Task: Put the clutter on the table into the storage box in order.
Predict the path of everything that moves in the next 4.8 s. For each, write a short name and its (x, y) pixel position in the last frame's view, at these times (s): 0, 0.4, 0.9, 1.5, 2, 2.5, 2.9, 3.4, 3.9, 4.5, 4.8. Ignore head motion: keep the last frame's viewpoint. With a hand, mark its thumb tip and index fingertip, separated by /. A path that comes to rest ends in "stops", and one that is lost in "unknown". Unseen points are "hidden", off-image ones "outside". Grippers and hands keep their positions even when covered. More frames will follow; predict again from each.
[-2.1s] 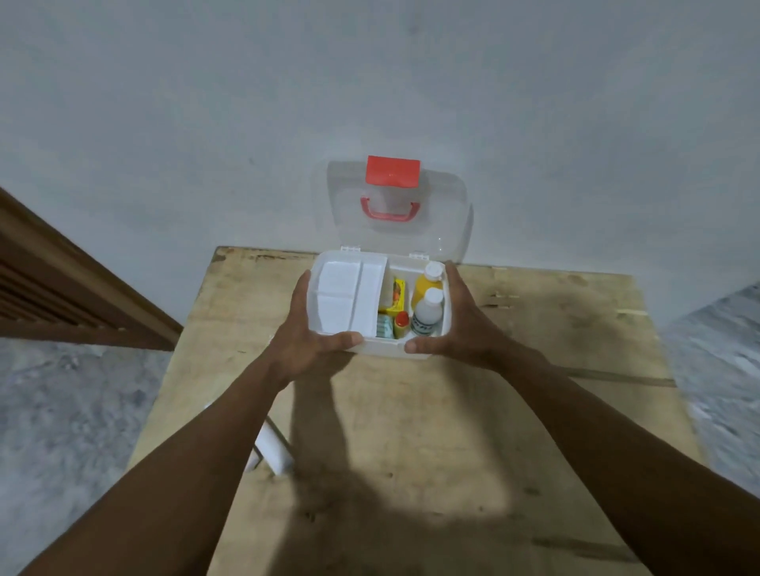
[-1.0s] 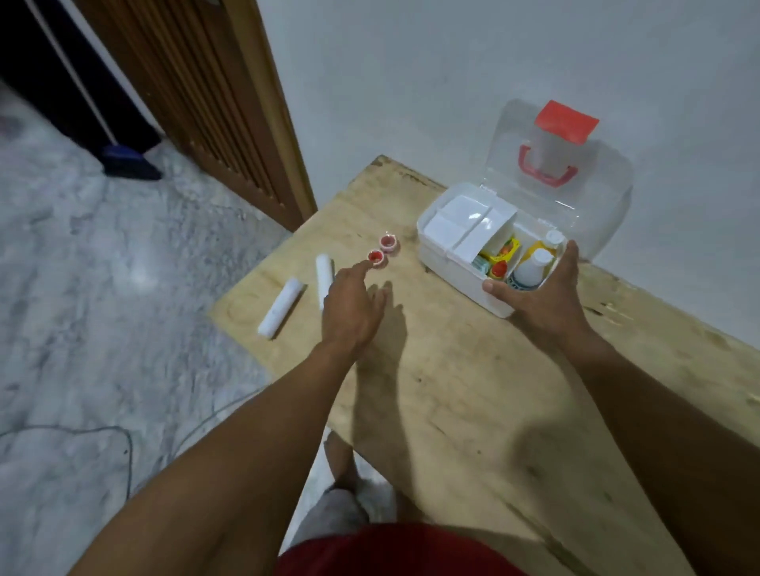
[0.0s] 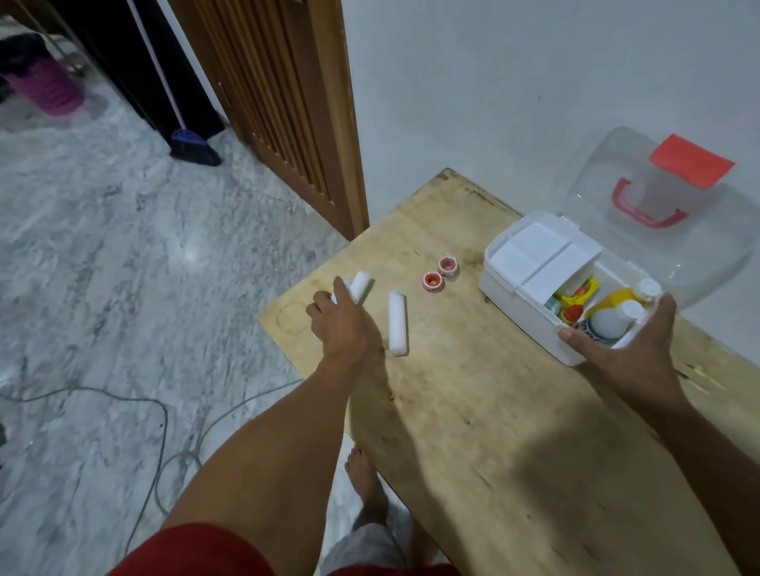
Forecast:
white gauze roll: (355, 291) (365, 287) (509, 194) (598, 224) (620, 283) (607, 298) (606, 249) (599, 292) (598, 311) (590, 322) (587, 322)
white gauze roll: (368, 293) (353, 279) (547, 246) (601, 269) (609, 318) (609, 337) stops
left hand: (351, 312)/(335, 280) (359, 303)/(346, 284) (526, 208)/(502, 225) (598, 272)/(600, 262) (613, 313)/(597, 297) (594, 325)/(600, 316) (605, 263)/(614, 262) (587, 307)/(623, 282) (589, 320)/(613, 305) (581, 304)/(601, 307) (585, 295)/(602, 306)
right hand: (558, 331)/(636, 290) (558, 331)/(646, 290) (562, 331)/(657, 288) (559, 326)/(641, 277) (559, 336)/(635, 288) (557, 329)/(646, 299) (557, 329)/(644, 288) stops

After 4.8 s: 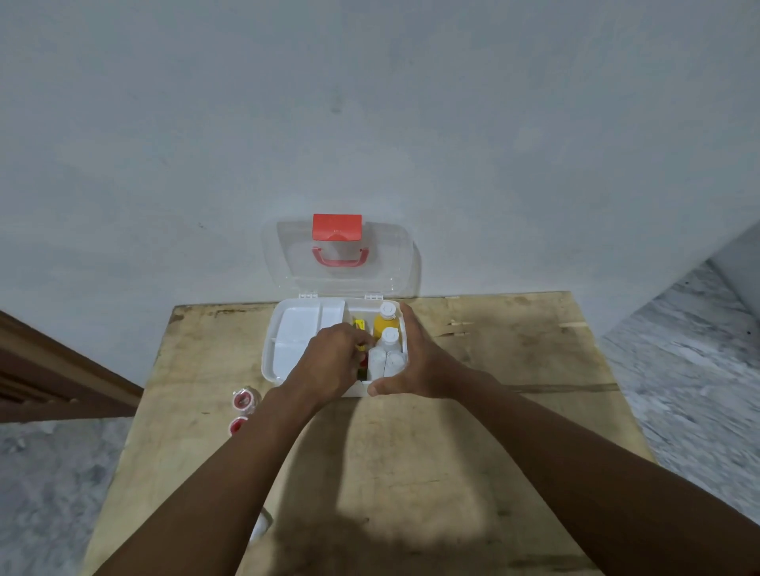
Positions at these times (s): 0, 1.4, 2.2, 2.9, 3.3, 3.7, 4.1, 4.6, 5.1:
white gauze roll: (260, 524) (236, 516) (258, 461) (309, 346) (309, 345) (305, 343) (310, 341) (327, 337) (324, 342)
left hand: (357, 348)/(374, 344) (256, 497)/(189, 481) (278, 467)/(251, 413) (318, 357)/(316, 308) (316, 357)/(310, 311) (313, 356)/(301, 308) (318, 350)/(307, 309) (341, 356)/(331, 317) (327, 349)/(311, 309)
right hand: (361, 388)/(392, 306) (374, 395)/(384, 304) (373, 398)/(386, 306) (378, 395)/(381, 310) (377, 388)/(389, 302) (369, 397)/(382, 303) (375, 395)/(379, 307) (373, 395)/(384, 304) (369, 399)/(380, 305)

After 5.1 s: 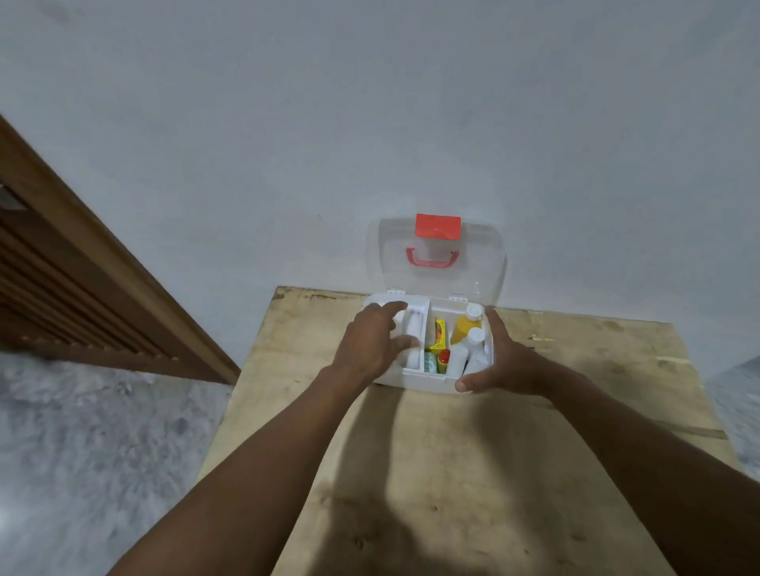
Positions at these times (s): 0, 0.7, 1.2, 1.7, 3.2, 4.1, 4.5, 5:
small red and white tape roll: (335, 379) (335, 379) (337, 363) (327, 349) (388, 307) stops
small red and white tape roll: (328, 401) (328, 401) hidden hidden hidden (378, 343) stops
left hand: (417, 339)/(404, 302) (331, 419)/(303, 397) (340, 366)/(333, 365) (336, 354)/(326, 335) (383, 307)/(373, 305) (388, 348)/(379, 292) (402, 360)/(359, 299) (415, 365)/(385, 306)

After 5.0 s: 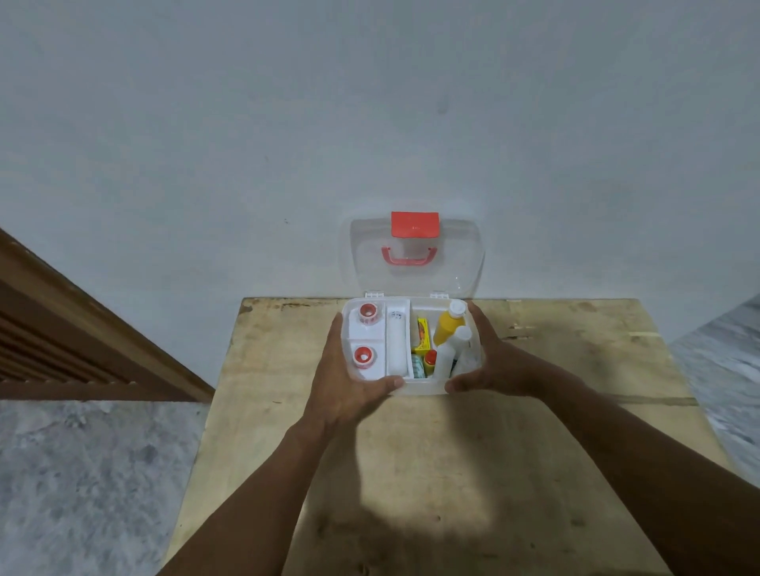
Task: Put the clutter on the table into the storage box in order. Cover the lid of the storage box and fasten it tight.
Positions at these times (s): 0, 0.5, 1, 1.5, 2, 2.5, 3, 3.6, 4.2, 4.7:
left hand: (407, 375)/(369, 315) (406, 376)/(366, 316) (404, 373)/(369, 316) (405, 377)/(355, 324) (400, 379)/(347, 337) (411, 389)/(356, 324) (400, 406)/(367, 323) (402, 401)/(358, 322) (399, 388)/(346, 327) (402, 388)/(345, 328)
right hand: (442, 392)/(454, 303) (464, 274)/(470, 272) (430, 233)/(422, 217) (412, 244)/(417, 246) (408, 357)/(415, 355) (429, 388)/(427, 382) (429, 419)/(433, 394) (429, 401)/(468, 343) (422, 388)/(467, 341) (419, 388)/(473, 335)

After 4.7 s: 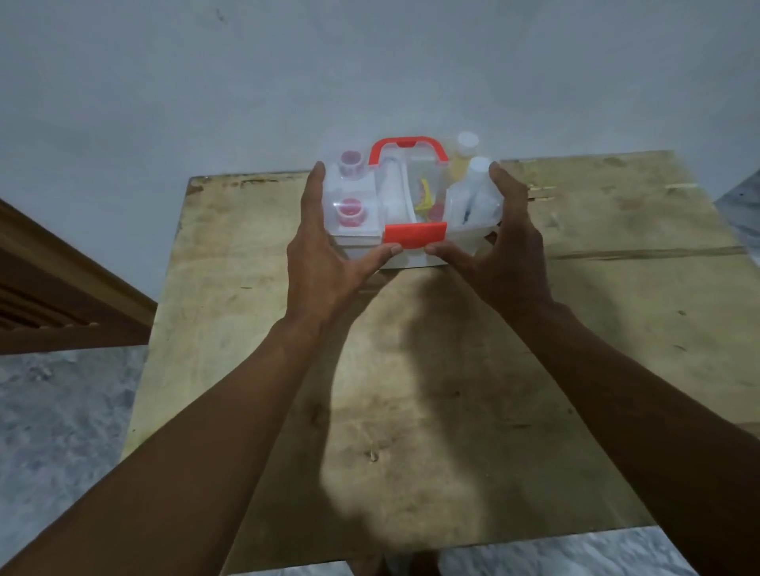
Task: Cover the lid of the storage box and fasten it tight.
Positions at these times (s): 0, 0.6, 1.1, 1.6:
clear storage box with hinged lid and red latch: (411, 202) (410, 198) (409, 193) (398, 157)
left hand: (402, 239)/(320, 168) (404, 239)/(311, 167) (410, 237)/(339, 170) (395, 200)/(324, 143)
right hand: (424, 239)/(490, 170) (426, 241)/(495, 168) (420, 245)/(493, 159) (417, 204)/(478, 119)

